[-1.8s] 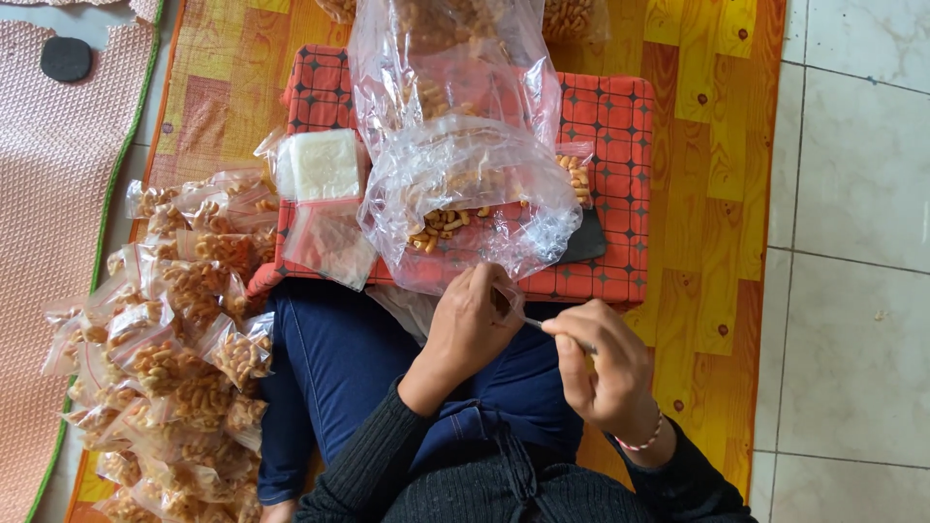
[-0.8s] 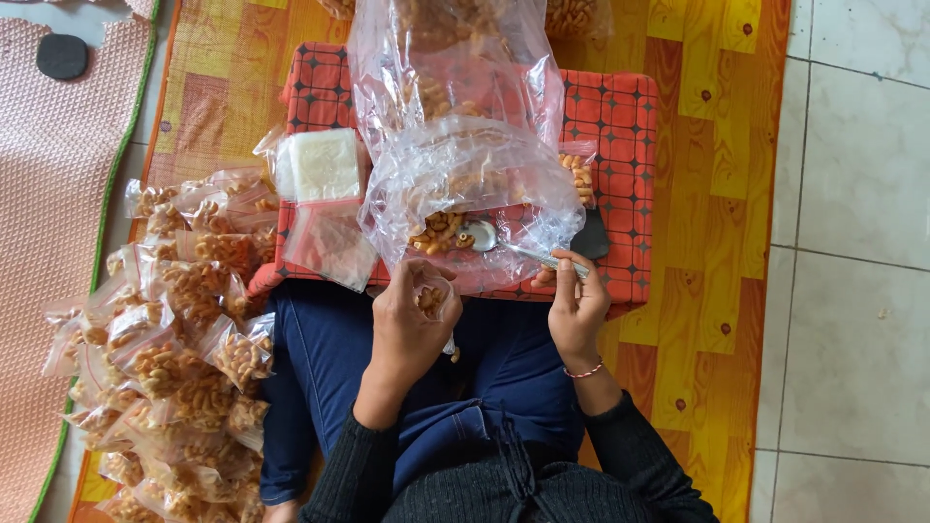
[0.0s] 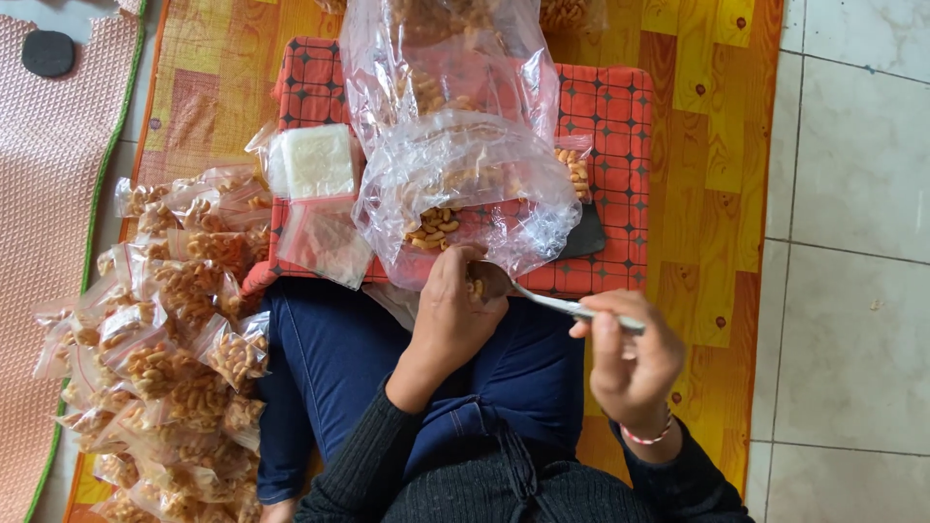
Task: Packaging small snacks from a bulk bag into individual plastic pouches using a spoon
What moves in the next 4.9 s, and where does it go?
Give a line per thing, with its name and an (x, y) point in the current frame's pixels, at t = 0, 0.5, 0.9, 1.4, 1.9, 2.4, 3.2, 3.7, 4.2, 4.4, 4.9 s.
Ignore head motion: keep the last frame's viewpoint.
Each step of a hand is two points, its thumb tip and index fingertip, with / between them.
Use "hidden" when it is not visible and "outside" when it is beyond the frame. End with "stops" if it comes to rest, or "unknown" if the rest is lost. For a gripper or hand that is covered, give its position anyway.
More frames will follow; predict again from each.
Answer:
metal spoon: (552, 302) (557, 255) (503, 253) (548, 254) (601, 269) (525, 315) (508, 330) (522, 223) (530, 251) (535, 248) (557, 246)
small clear zip pouch: (480, 288) (444, 302) (408, 307) (430, 300) (496, 289) (501, 290) (491, 285) (445, 284) (437, 281) (436, 282) (460, 277)
left hand: (497, 297)/(483, 258) (471, 290)/(452, 271) (433, 289)/(408, 275) (459, 290)/(439, 272) (509, 295)/(491, 262) (509, 301)/(509, 264) (498, 286)/(484, 251) (470, 282)/(442, 260) (462, 283)/(436, 255) (460, 280)/(439, 253) (482, 283)/(458, 248)
right hand: (600, 308)/(583, 298) (605, 272)/(590, 257) (542, 260)/(527, 253) (598, 256)/(583, 252) (664, 249)/(646, 251) (540, 323)/(520, 313) (521, 372)/(505, 349) (524, 230)/(518, 215) (565, 259)/(552, 249) (577, 259)/(565, 249) (604, 256)/(591, 244)

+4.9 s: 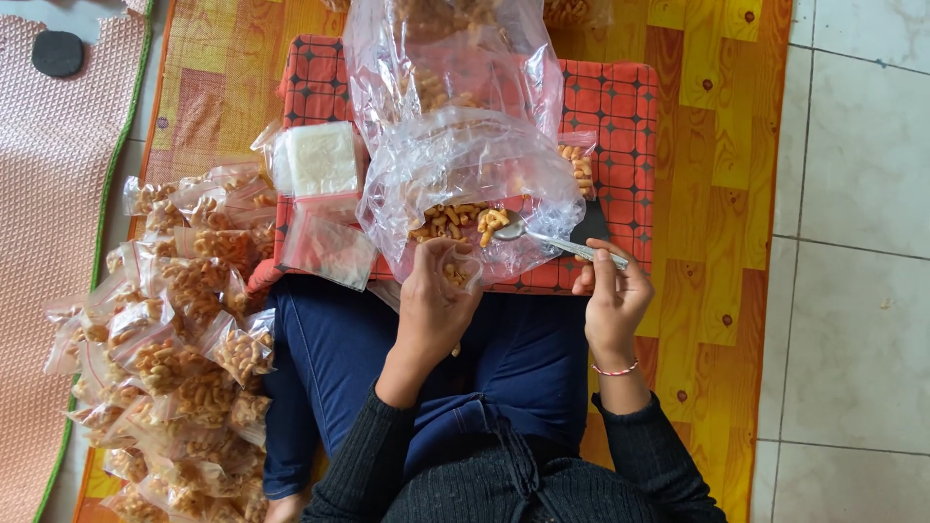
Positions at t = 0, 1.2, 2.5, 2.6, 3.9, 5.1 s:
metal spoon: (555, 243) (581, 293) (524, 254) (517, 253) (593, 278) (500, 232)
small clear zip pouch: (458, 275) (506, 263) (391, 299) (389, 293) (503, 261) (477, 306)
left hand: (480, 280)/(455, 246) (522, 272)/(501, 236) (421, 276)/(372, 257) (420, 274)/(373, 254) (518, 280)/(492, 232) (484, 305)/(480, 281)
right hand: (602, 253)/(590, 241) (614, 305)/(599, 297) (560, 263)/(548, 257) (554, 262)/(541, 256) (646, 283)/(631, 276) (536, 266)/(532, 245)

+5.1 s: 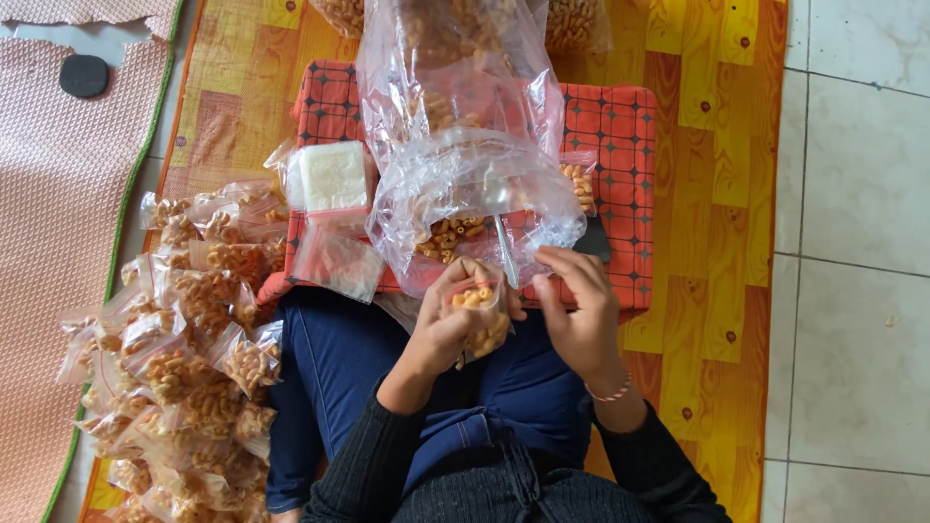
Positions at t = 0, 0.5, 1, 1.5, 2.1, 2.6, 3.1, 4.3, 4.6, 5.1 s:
small clear zip pouch: (480, 314) (496, 297) (496, 298) (498, 300) (493, 293) (508, 314) (511, 320) (140, 357) (155, 355) (155, 355)
white tissue: (398, 311) (398, 311) (398, 311) (398, 311) (398, 311) (398, 311) (398, 311) (398, 311) (398, 311) (402, 361)
left hand: (486, 312)/(482, 289) (490, 277)/(480, 263) (496, 274)/(481, 241) (482, 272)/(478, 247) (481, 271)/(485, 264) (506, 299)/(506, 301) (509, 301)/(506, 304) (154, 337)/(87, 359) (231, 371)/(226, 393) (255, 375)/(211, 390)
right hand: (536, 276)/(532, 255) (501, 286)/(499, 262) (501, 282)/(502, 248) (489, 273)/(502, 238) (515, 283)/(512, 276) (521, 306)/(523, 292) (526, 303)/(524, 302) (449, 387)/(449, 373) (446, 376)/(426, 352) (416, 356)/(424, 340)

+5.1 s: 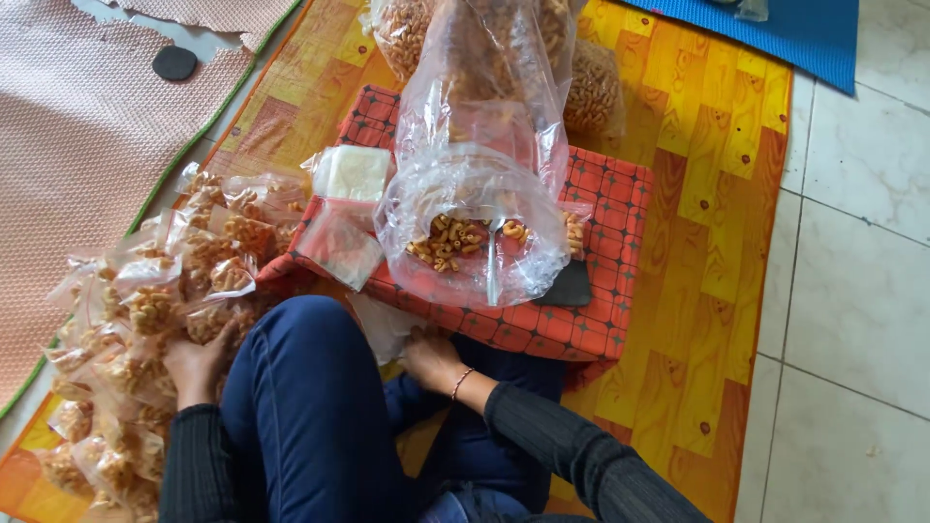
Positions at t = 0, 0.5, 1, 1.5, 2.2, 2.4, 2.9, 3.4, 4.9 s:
white tissue: (385, 327) (379, 349) (547, 354) (564, 302) (685, 332) (670, 481) (650, 520) outside outside
thin stack of empty zip pouches: (341, 245) (341, 245) (341, 245) (341, 245) (371, 241) (367, 238) (367, 236) (361, 237) (335, 226)
left hand: (238, 330)/(192, 337) (288, 335)/(295, 339) (459, 394)/(461, 382) (349, 208)/(332, 197) (360, 243)/(343, 207) (371, 243)/(341, 204) (364, 243)/(335, 202) (357, 242)/(348, 232) (326, 205)/(302, 193)
right hand: (401, 359)/(412, 347) (410, 372)/(413, 371) (590, 363)/(585, 355) (593, 303)/(619, 280) (735, 366)/(749, 342) outside/(622, 492) (612, 451)/(609, 427) (622, 377)/(618, 363) (485, 284)/(482, 274)

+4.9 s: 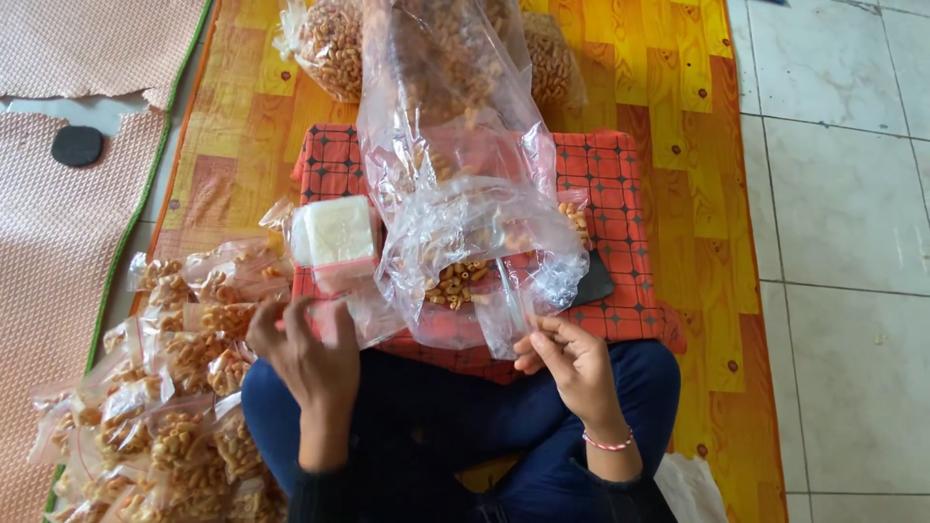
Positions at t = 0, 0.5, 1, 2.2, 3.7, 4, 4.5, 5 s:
metal spoon: (507, 283) (507, 283) (507, 283) (529, 282) (531, 364) (582, 314) (540, 283) (585, 295)
small clear zip pouch: (507, 323) (534, 357) (513, 361) (471, 375) (525, 348) (496, 346) (492, 347) (499, 340)
left hand: (345, 299)/(317, 298) (521, 365)/(525, 359) (524, 374)/(504, 373) (495, 379)/(485, 359) (546, 337)/(522, 330) (519, 340)/(502, 332) (519, 334)/(497, 340) (523, 330)/(504, 331)
right hand: (533, 336)/(524, 323) (551, 371)/(554, 346) (542, 386)/(522, 370) (542, 307)/(543, 283) (546, 399)/(537, 380) (623, 346)/(622, 339) (565, 300)/(556, 293) (631, 306)/(620, 299)

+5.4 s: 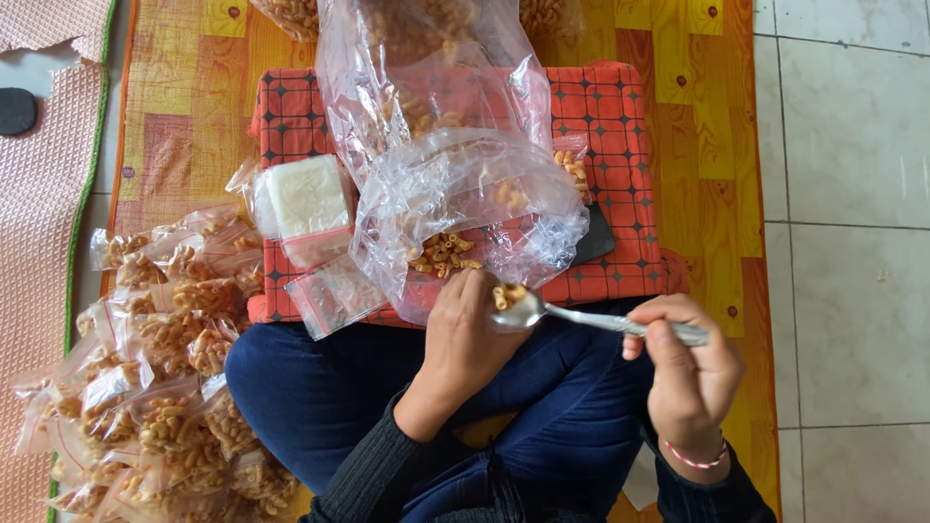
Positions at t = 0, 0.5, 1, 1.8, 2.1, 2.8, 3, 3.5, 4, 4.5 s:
metal spoon: (596, 320) (596, 315) (523, 268) (554, 331) (559, 343) (520, 279) (533, 281) (586, 326) (529, 389) (525, 253)
small clear zip pouch: (504, 317) (472, 332) (462, 330) (498, 317) (475, 322) (449, 339) (451, 339) (499, 339) (497, 346) (468, 350)
left hand: (528, 305)/(496, 291) (508, 324)/(490, 311) (499, 318)/(474, 311) (525, 321)/(491, 304) (498, 321)/(480, 296) (490, 336)/(460, 317) (489, 334)/(457, 321) (517, 346)/(482, 323) (524, 346)/(495, 331) (499, 343)/(474, 332)
right hand: (655, 329)/(640, 318) (648, 345)/(641, 341) (557, 278)/(547, 272) (590, 340)/(570, 337) (610, 371)/(604, 359) (558, 289)/(545, 285) (577, 283)/(562, 279) (648, 318)/(627, 315) (549, 420)/(538, 413) (552, 260)/(544, 257)

